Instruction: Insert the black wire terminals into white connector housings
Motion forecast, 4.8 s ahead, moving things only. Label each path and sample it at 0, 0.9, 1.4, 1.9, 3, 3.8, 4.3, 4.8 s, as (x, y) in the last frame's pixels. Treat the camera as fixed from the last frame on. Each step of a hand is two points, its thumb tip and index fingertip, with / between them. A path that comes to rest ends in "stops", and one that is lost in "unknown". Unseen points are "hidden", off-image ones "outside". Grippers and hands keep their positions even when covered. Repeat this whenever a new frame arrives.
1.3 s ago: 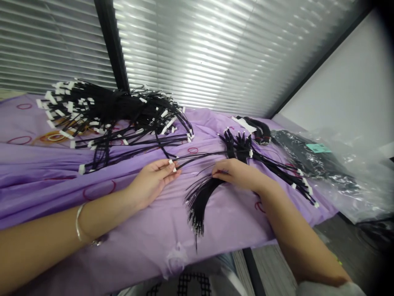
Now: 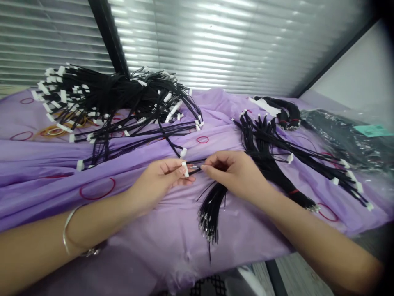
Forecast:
white connector housing with black wires: (186, 169) (190, 173) (190, 174) (190, 178) (186, 167) (188, 172) (190, 174) (190, 176)
left hand: (189, 168)/(194, 168) (194, 174)/(199, 176) (195, 176)/(200, 177) (196, 177)/(199, 180) (190, 167)/(192, 168) (193, 172)/(196, 174) (194, 175)/(196, 179) (195, 174)/(197, 177)
right hand: (205, 168)/(204, 172) (208, 172)/(206, 176) (204, 173)/(203, 178) (201, 174)/(200, 179) (209, 194)/(208, 196) (209, 174)/(208, 179) (207, 174)/(206, 179) (204, 173)/(202, 175)

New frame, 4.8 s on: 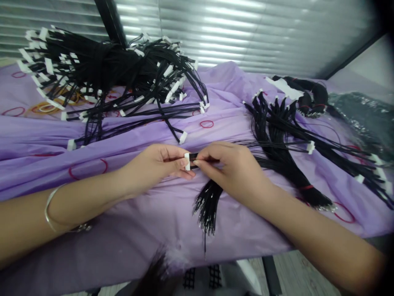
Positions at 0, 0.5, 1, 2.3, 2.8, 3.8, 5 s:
white connector housing with black wires: (188, 162) (185, 153) (185, 157) (187, 161) stops
left hand: (193, 160)/(196, 164) (190, 154)/(189, 155) (191, 158)/(191, 157) (192, 161)/(195, 162) (193, 162)/(196, 161) (193, 165)/(197, 166) (193, 163)/(196, 165)
right hand: (203, 160)/(201, 162) (213, 179)/(211, 185) (209, 164)/(210, 168) (207, 163)/(205, 169) (204, 164)/(204, 170) (207, 165)/(207, 171) (207, 166)/(206, 171)

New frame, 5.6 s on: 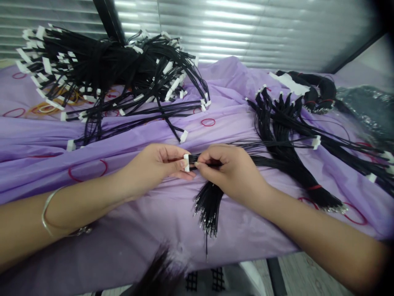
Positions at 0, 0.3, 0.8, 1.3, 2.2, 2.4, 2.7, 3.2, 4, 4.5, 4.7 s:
white connector housing with black wires: (187, 163) (185, 157) (185, 155) (186, 159) (188, 161) (185, 154) (184, 153) (186, 158) (181, 144) (181, 144) (183, 149)
left hand: (194, 164)/(197, 164) (192, 158)/(195, 157) (190, 155)/(191, 155) (190, 160)/(194, 159) (193, 163)/(196, 162) (189, 154)/(190, 154) (188, 154)/(189, 153) (190, 157)/(194, 155) (188, 147)/(188, 147) (186, 146)/(188, 144) (189, 150)/(191, 148)
right hand: (202, 166)/(203, 173) (209, 160)/(204, 153) (212, 158)/(208, 157) (208, 169)/(205, 174) (206, 163)/(203, 168) (229, 152)/(221, 151) (216, 167)/(212, 171) (206, 163)/(203, 167) (219, 150)/(213, 151) (214, 148)/(213, 151) (210, 149)/(205, 151)

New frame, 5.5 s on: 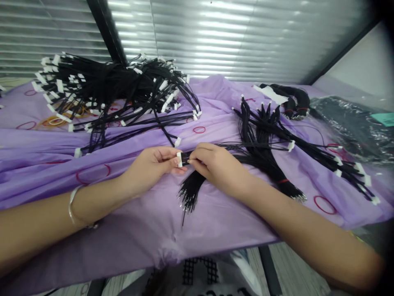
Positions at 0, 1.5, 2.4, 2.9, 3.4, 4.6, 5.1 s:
white connector housing with black wires: (180, 160) (181, 153) (181, 162) (179, 166) stops
right hand: (192, 160)/(191, 165) (206, 150)/(198, 147) (195, 177)/(194, 180) (198, 168)/(200, 173) stops

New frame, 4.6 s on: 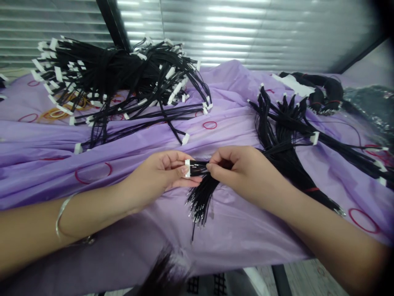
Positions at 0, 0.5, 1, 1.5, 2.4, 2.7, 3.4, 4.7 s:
right hand: (212, 169)/(212, 176) (212, 169)/(212, 176) (210, 167)/(208, 175) (207, 169)/(205, 176) (202, 171)/(202, 181) (211, 167)/(207, 170) (208, 174)/(208, 180) (211, 168)/(212, 176)

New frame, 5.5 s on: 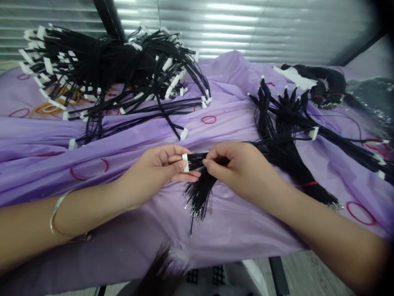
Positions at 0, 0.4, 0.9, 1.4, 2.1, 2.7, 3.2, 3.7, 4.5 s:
right hand: (209, 163)/(209, 171) (203, 165)/(203, 172) (203, 164)/(203, 172) (202, 166)/(202, 175) (202, 163)/(200, 167) (206, 161)/(204, 165) (200, 164)/(197, 168) (203, 162)/(199, 166) (199, 164)/(197, 170)

